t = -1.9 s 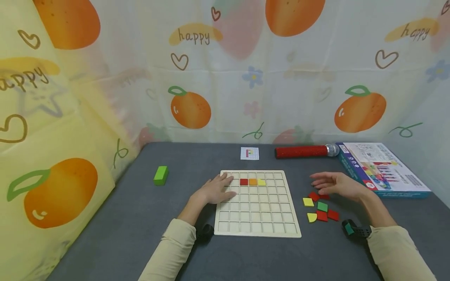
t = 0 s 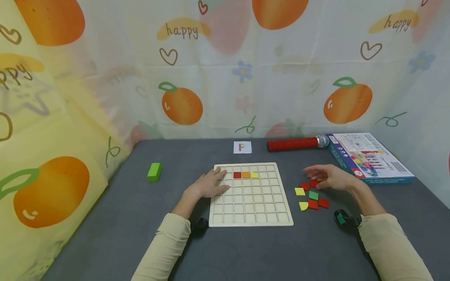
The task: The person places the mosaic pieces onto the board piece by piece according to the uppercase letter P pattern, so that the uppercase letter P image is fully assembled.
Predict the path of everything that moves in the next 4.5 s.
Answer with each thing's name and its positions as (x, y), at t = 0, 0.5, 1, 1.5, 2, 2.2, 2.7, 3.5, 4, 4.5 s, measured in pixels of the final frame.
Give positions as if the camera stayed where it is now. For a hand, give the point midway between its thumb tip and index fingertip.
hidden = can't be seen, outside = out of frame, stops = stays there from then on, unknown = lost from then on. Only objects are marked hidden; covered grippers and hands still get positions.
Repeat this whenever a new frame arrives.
red square mosaic tile: (314, 183) (315, 181) (316, 179) (315, 172) (310, 168) (304, 168) (287, 171) (265, 175) (253, 179) (246, 181)
right hand: (305, 178) (305, 177) (307, 176) (309, 171) (306, 166) (301, 166) (283, 169) (262, 174) (250, 176) (242, 178)

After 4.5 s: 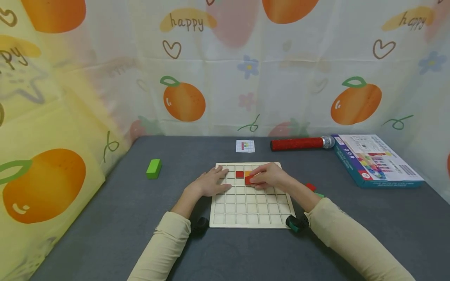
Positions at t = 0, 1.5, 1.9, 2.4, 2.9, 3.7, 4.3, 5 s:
red square mosaic tile: (249, 181) (240, 182) stops
right hand: (246, 178) (236, 179) (237, 176) (242, 175) (263, 170) (290, 166) (296, 168) (300, 179)

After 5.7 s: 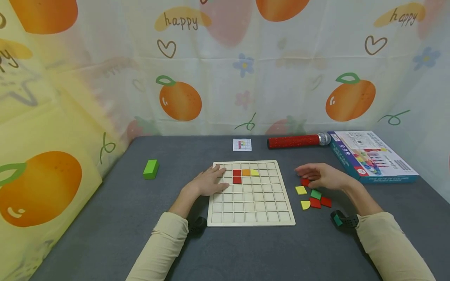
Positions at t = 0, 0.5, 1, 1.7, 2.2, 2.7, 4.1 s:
red square mosaic tile: (306, 182) (306, 178) (308, 177) (310, 171) (308, 167) (302, 167) (272, 175)
right hand: (297, 178) (298, 176) (299, 175) (302, 174) (300, 170) (296, 170) (268, 173)

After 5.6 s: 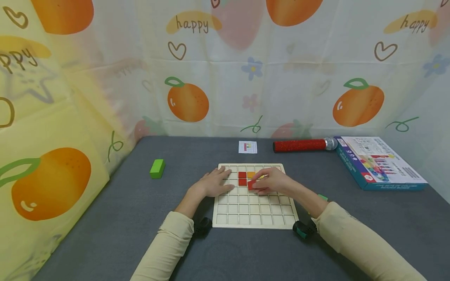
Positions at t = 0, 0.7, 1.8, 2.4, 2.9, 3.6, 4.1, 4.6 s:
red square mosaic tile: (252, 186) (245, 188) stops
right hand: (248, 184) (240, 187) (240, 185) (245, 183) (265, 171) (289, 168) (305, 171) (320, 178)

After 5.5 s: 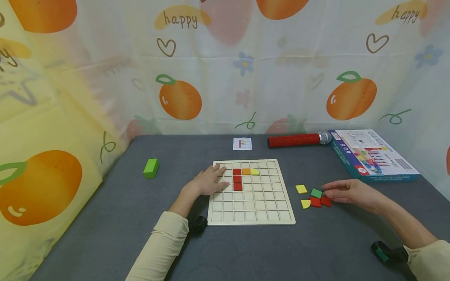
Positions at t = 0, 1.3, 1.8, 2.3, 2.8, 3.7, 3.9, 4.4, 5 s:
red square mosaic tile: (326, 201) (326, 199) (320, 191) (308, 190) (297, 191) (270, 190) (265, 190) (256, 193) (250, 193)
right hand: (320, 190) (318, 199) (314, 192) (303, 190) (291, 191) (265, 190) (261, 190) (251, 193) (245, 192)

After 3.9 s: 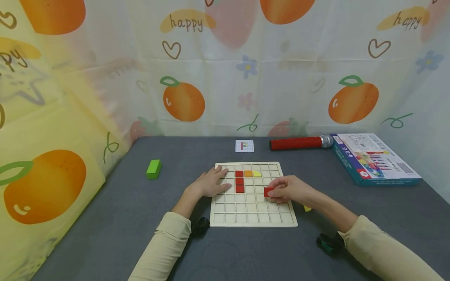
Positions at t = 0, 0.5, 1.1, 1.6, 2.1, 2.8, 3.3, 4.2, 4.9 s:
red square mosaic tile: (268, 192) (259, 194) (253, 194) (246, 196) (244, 197) stops
right hand: (264, 192) (254, 194) (247, 193) (240, 194) stops

